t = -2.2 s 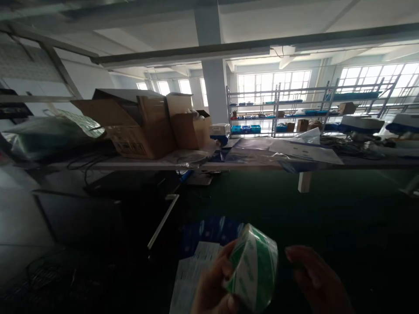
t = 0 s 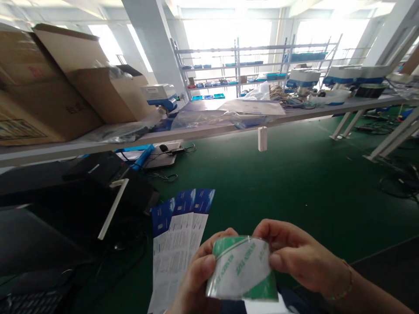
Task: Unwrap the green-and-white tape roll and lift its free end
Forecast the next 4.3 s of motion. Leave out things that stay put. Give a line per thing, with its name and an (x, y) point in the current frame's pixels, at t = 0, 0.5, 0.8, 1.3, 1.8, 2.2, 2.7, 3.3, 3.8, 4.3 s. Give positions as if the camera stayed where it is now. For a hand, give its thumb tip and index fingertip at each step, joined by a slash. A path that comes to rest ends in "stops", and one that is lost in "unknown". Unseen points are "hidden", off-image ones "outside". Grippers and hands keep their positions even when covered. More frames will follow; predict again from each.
green-and-white tape roll: (242, 268) (240, 268) (244, 270) (248, 266) (255, 278) (257, 288) (256, 304) (259, 307) (265, 308) (268, 271)
left hand: (216, 259)/(234, 258) (221, 262)/(227, 260) (233, 262)/(229, 268) (228, 249)/(235, 253) (247, 271)/(236, 274) (250, 290)/(247, 296) (243, 301)/outside (252, 297)/(246, 312) (245, 305)/(264, 312) (261, 300)/(272, 300)
right hand: (271, 266)/(258, 250) (256, 268)/(255, 260) (261, 269)/(249, 249) (270, 264)/(262, 240) (265, 268)/(263, 256) (271, 278)/(264, 278) (273, 292)/(267, 291) (275, 294)/(268, 295) (275, 299)/(270, 306) (287, 261)/(273, 254)

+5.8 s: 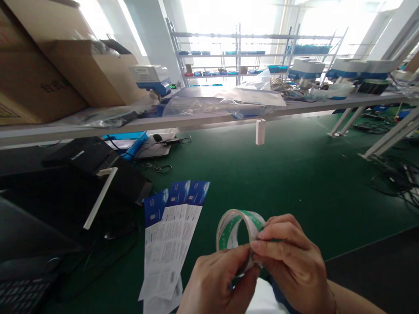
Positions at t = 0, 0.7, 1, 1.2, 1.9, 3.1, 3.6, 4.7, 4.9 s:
green-and-white tape roll: (241, 240) (246, 249) (241, 243) (228, 241) (236, 241) (238, 248) (228, 254) (230, 245) (232, 249)
left hand: (253, 268)/(255, 275) (247, 256)/(240, 274) (243, 250)/(237, 270) (241, 251)/(234, 272) (238, 239)/(230, 256) (246, 275)/(237, 297) (205, 242)/(216, 266) (211, 251)/(226, 259) (214, 256)/(226, 273)
right hand: (261, 252)/(253, 251) (263, 244)/(260, 248) (257, 233)/(258, 239) (284, 206)/(282, 212) (258, 230)/(263, 241) (246, 224)/(235, 212) (249, 270)/(239, 234) (262, 254)/(247, 245) (264, 258)/(252, 271)

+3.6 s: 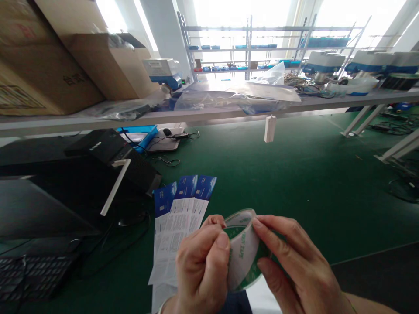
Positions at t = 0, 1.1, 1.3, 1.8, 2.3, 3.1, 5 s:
green-and-white tape roll: (244, 249) (246, 241) (247, 244) (249, 245) (240, 242) (243, 245) (238, 243)
left hand: (220, 235)/(230, 260) (225, 245)/(241, 254) (229, 250)/(241, 268) (231, 254)/(242, 275) (225, 254)/(232, 278) (228, 253)/(236, 279) (215, 217)/(215, 243)
right hand: (265, 267)/(255, 230) (278, 252)/(264, 242) (280, 256)/(268, 268) (285, 258)/(271, 256) (270, 252)/(265, 244) (269, 252)/(262, 230) (262, 253)/(250, 229)

